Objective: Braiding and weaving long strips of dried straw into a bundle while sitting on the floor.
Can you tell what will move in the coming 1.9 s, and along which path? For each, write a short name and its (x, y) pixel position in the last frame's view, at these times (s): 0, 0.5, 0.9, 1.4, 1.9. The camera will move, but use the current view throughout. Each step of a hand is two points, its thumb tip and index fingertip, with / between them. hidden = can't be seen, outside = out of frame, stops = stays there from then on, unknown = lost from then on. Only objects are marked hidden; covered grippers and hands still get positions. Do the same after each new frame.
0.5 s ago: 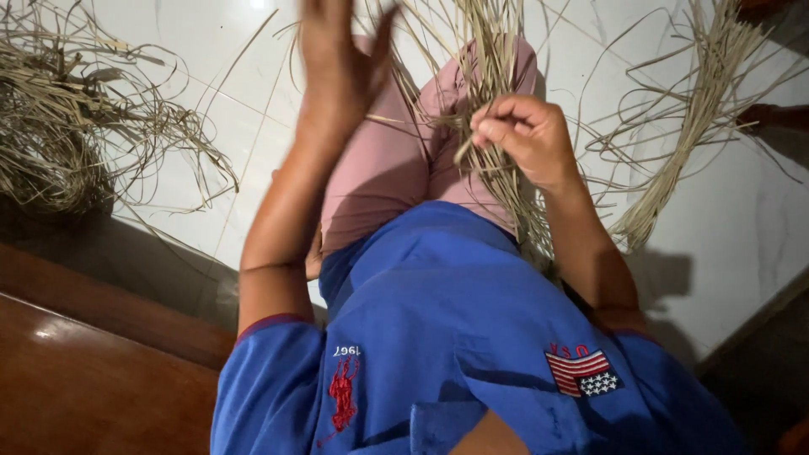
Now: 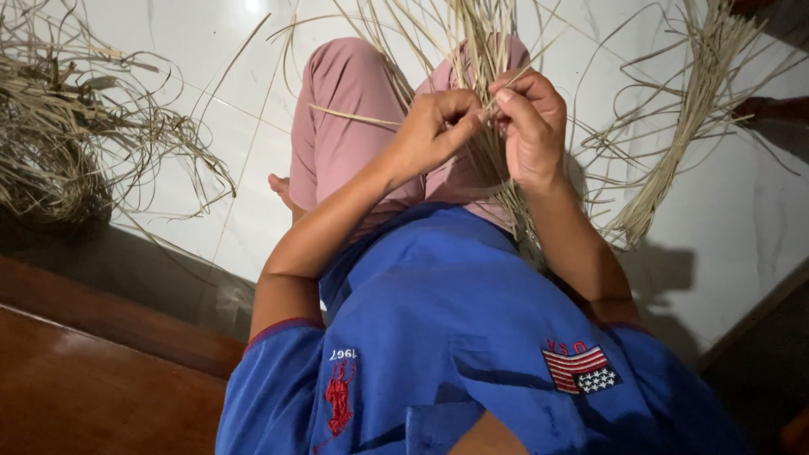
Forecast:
single thin dried straw strip: (489, 109) (508, 118) (511, 125) (511, 138) (522, 145)
left hand: (483, 117)/(472, 131) (494, 138)/(482, 154) (497, 152)/(479, 168) (495, 174)/(471, 185) (492, 189)/(471, 201)
right hand: (502, 98)/(501, 89) (535, 83)/(538, 82) (540, 81)/(538, 79) (543, 82)/(538, 78) (583, 60)/(579, 57)

